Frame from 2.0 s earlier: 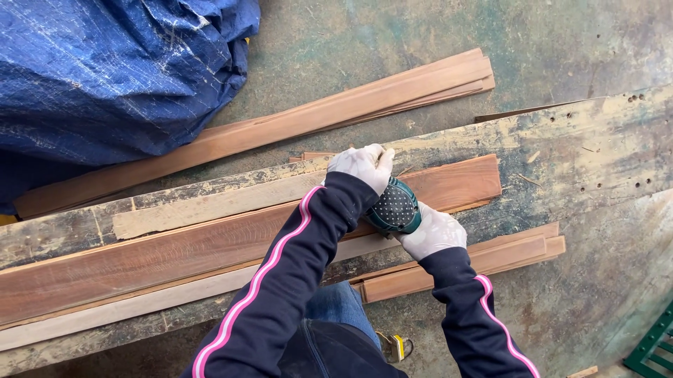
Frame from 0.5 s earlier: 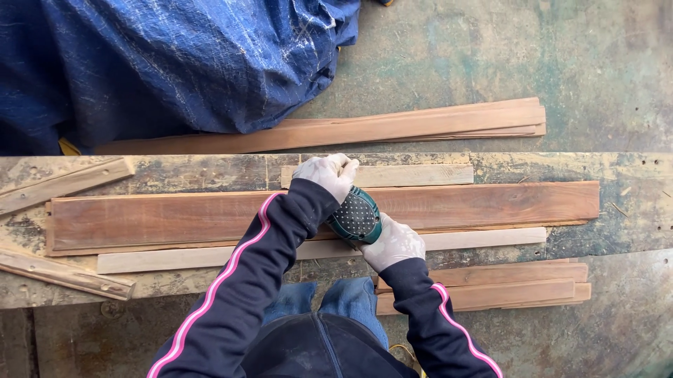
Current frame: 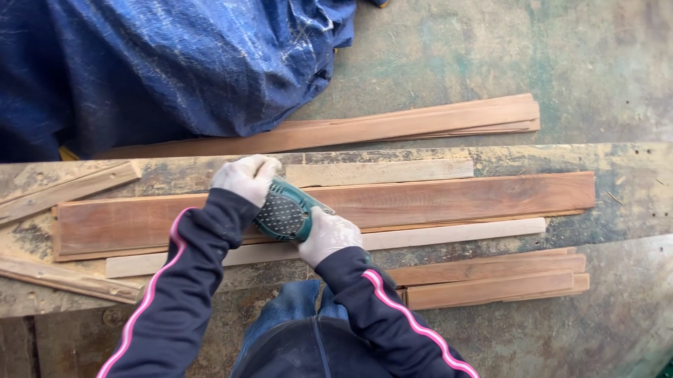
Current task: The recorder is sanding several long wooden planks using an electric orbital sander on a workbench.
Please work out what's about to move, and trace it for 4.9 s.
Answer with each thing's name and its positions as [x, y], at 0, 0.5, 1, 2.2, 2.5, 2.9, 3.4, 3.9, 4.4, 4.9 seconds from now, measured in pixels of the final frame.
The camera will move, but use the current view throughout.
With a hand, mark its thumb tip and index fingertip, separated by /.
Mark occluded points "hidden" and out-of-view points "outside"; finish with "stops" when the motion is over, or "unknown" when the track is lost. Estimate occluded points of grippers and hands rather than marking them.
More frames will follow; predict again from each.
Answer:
teal electric sander: [283, 212] [359, 209] [473, 190] [437, 207] [399, 207] [357, 207] [286, 220] [172, 242] [79, 259] [168, 246]
left hand: [272, 163]/[275, 165] [361, 159]/[356, 163] [492, 142]/[477, 149] [461, 159]/[444, 167] [421, 157]/[407, 166] [374, 153]/[361, 164] [292, 164]/[289, 175] [160, 187]/[173, 195] [51, 208]/[76, 211] [153, 194]/[166, 202]
right hand: [301, 235]/[315, 221] [371, 235]/[380, 222] [466, 207]/[480, 202] [426, 229]/[442, 225] [389, 228]/[409, 222] [350, 230]/[370, 220] [290, 247]/[305, 230] [186, 268]/[206, 251] [112, 286]/[126, 271] [195, 276]/[206, 261]

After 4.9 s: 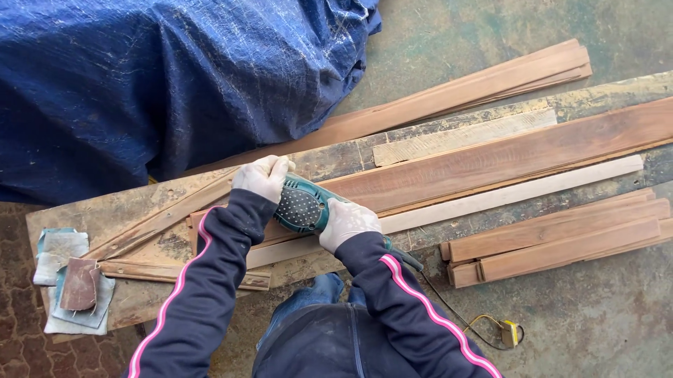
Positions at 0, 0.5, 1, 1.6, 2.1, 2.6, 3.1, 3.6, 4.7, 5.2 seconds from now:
teal electric sander: [301, 206] [390, 173] [456, 152] [513, 138] [562, 117] [572, 108] [552, 130] [518, 139] [422, 166] [351, 200]
left hand: [285, 159]/[290, 169] [385, 123]/[380, 139] [460, 100]/[446, 116] [524, 88]/[503, 103] [580, 67]/[558, 82] [588, 57]/[564, 73] [568, 80]/[546, 96] [530, 87]/[509, 102] [413, 117]/[406, 130] [319, 156]/[323, 169]
right hand: [329, 227]/[333, 215] [400, 195]/[407, 184] [464, 170]/[468, 161] [516, 156]/[520, 150] [564, 134]/[565, 131] [572, 124]/[577, 120] [554, 149]/[559, 145] [518, 156]/[525, 150] [429, 184]/[437, 170] [358, 217]/[368, 198]

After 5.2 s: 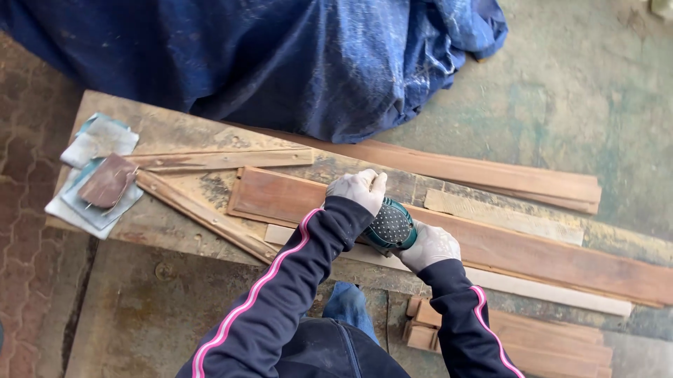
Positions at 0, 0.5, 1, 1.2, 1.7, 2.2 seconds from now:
teal electric sander: [389, 226] [283, 187] [276, 195] [320, 213] [309, 203] [363, 207]
left hand: [384, 174]/[376, 185] [251, 136]/[256, 152] [242, 146]/[249, 162] [290, 167]/[294, 182] [277, 155]/[286, 168] [352, 185]/[333, 158]
right hand: [388, 244]/[402, 231] [290, 208]/[311, 193] [285, 217]/[308, 201] [329, 233]/[352, 222] [320, 224]/[338, 209] [363, 226]/[380, 210]

